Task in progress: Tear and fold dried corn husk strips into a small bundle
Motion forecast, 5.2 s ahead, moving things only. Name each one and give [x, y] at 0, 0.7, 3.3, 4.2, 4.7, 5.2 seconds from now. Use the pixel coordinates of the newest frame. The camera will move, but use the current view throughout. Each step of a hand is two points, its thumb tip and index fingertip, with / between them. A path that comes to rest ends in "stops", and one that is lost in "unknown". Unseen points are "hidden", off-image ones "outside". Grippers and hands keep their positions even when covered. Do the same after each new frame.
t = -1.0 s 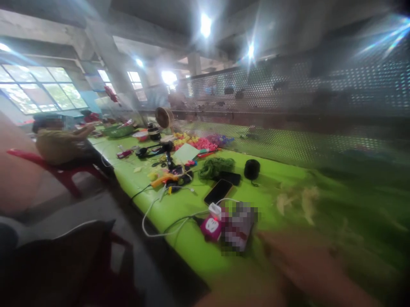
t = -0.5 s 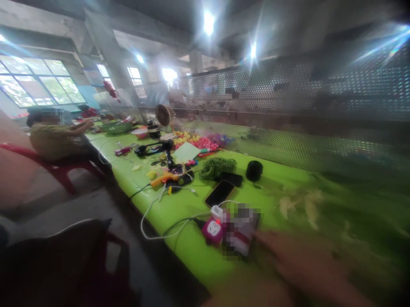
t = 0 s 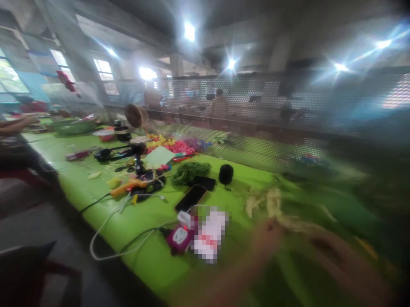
bundle of dried corn husk strips: [290, 223] [295, 231] [290, 241] [287, 242] [289, 238] [291, 235]
left hand: [283, 229]/[284, 234] [291, 236]/[291, 240] [290, 262]/[288, 266] [292, 267]/[291, 268] [292, 262]/[297, 259] [287, 252]/[293, 253]

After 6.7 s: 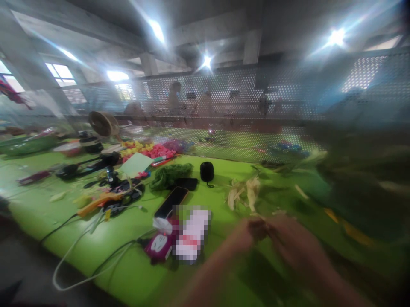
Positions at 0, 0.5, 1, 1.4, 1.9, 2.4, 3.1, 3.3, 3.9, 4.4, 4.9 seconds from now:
bundle of dried corn husk strips: [264, 217] [263, 215] [263, 214] [263, 211] [264, 213] [274, 222] [282, 229] [284, 229] [266, 213] [263, 212] [263, 215]
left hand: [273, 228]/[274, 232] [269, 219]/[269, 226] [266, 217]/[264, 223] [263, 212]/[263, 219] [261, 209]/[259, 216] [274, 225]/[274, 232] [274, 247]/[281, 258] [282, 243]/[284, 252] [269, 217]/[267, 214] [269, 218]/[266, 221] [266, 213]/[263, 218]
right hand: [271, 232]/[263, 227] [275, 231]/[267, 224] [267, 232]/[261, 222] [276, 224]/[275, 218] [276, 223]/[273, 227] [289, 213]/[285, 219] [279, 218]/[280, 223] [283, 213]/[281, 215] [266, 225]/[265, 233] [267, 234]/[264, 241] [272, 226]/[270, 228]

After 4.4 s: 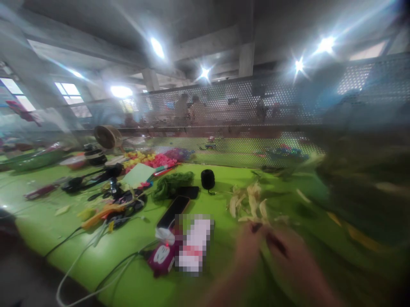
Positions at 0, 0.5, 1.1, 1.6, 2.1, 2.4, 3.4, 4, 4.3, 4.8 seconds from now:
bundle of dried corn husk strips: [264, 218] [264, 221] [268, 219] [274, 228] [269, 231] [278, 228] [276, 230] [271, 220] [270, 222] [265, 218]
left hand: [270, 224]/[268, 228] [266, 219]/[264, 224] [270, 225]/[271, 224] [279, 233]/[280, 239] [278, 250]/[279, 257] [285, 251]/[280, 258] [281, 233]/[280, 239] [267, 221]/[270, 225] [268, 222]/[271, 225] [267, 223]/[265, 221]
right hand: [269, 241]/[267, 248] [273, 232]/[272, 234] [275, 227]/[273, 227] [281, 222]/[282, 230] [273, 233]/[275, 236] [279, 226]/[280, 230] [280, 222]/[278, 229] [269, 233]/[270, 242] [273, 233]/[276, 244] [266, 231]/[265, 242]

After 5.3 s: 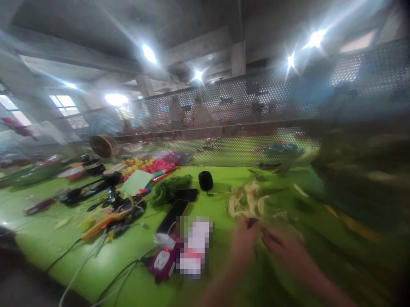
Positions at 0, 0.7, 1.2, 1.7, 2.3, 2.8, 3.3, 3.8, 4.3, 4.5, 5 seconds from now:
bundle of dried corn husk strips: [262, 217] [267, 220] [275, 229] [266, 220] [265, 217] [272, 220] [278, 220] [272, 220] stops
left hand: [264, 222]/[262, 221] [269, 222]/[270, 228] [280, 233]/[286, 239] [268, 223]/[268, 223] [268, 228]/[268, 226] [272, 232]/[274, 226] [275, 236]/[276, 241] [269, 228]/[276, 233] [273, 231]/[280, 234] [277, 231]/[279, 236] [268, 226]/[272, 231]
right hand: [264, 236]/[263, 244] [274, 218]/[273, 222] [278, 220]/[278, 224] [267, 227]/[269, 236] [272, 229]/[268, 227] [274, 221]/[274, 226] [283, 217]/[286, 223] [275, 221]/[275, 228] [280, 215]/[278, 222] [279, 216]/[282, 229] [276, 221]/[276, 224]

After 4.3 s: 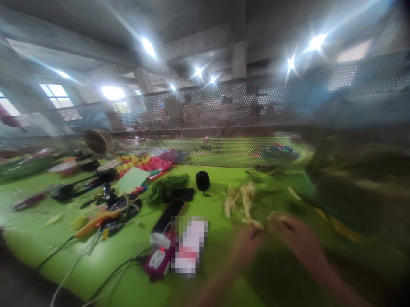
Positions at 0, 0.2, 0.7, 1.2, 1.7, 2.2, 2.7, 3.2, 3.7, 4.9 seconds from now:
left hand: [266, 233]/[272, 236] [270, 233]/[272, 238] [261, 228]/[265, 233] [263, 229]/[268, 230] [265, 232]/[267, 232] [259, 235]/[268, 231] [260, 229]/[265, 233] [262, 231]/[267, 236] [265, 231]/[268, 238] [261, 237]/[261, 235]
right hand: [274, 218]/[271, 224] [272, 219]/[275, 231] [270, 224]/[269, 226] [267, 222]/[268, 225] [276, 217]/[275, 221] [275, 219]/[272, 224] [270, 224]/[269, 227] [272, 221]/[273, 222] [265, 224]/[266, 227] [283, 210]/[282, 220]

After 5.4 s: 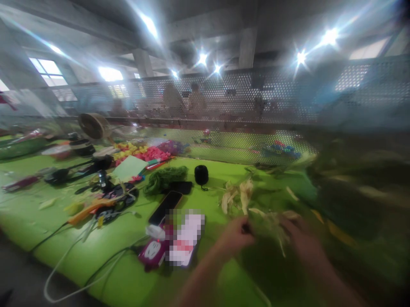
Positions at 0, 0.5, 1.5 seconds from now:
left hand: [254, 240]/[253, 233] [266, 233]/[260, 227] [240, 209]/[242, 213]
right hand: [281, 213]/[279, 223] [270, 221]/[270, 225] [271, 220]/[269, 228]

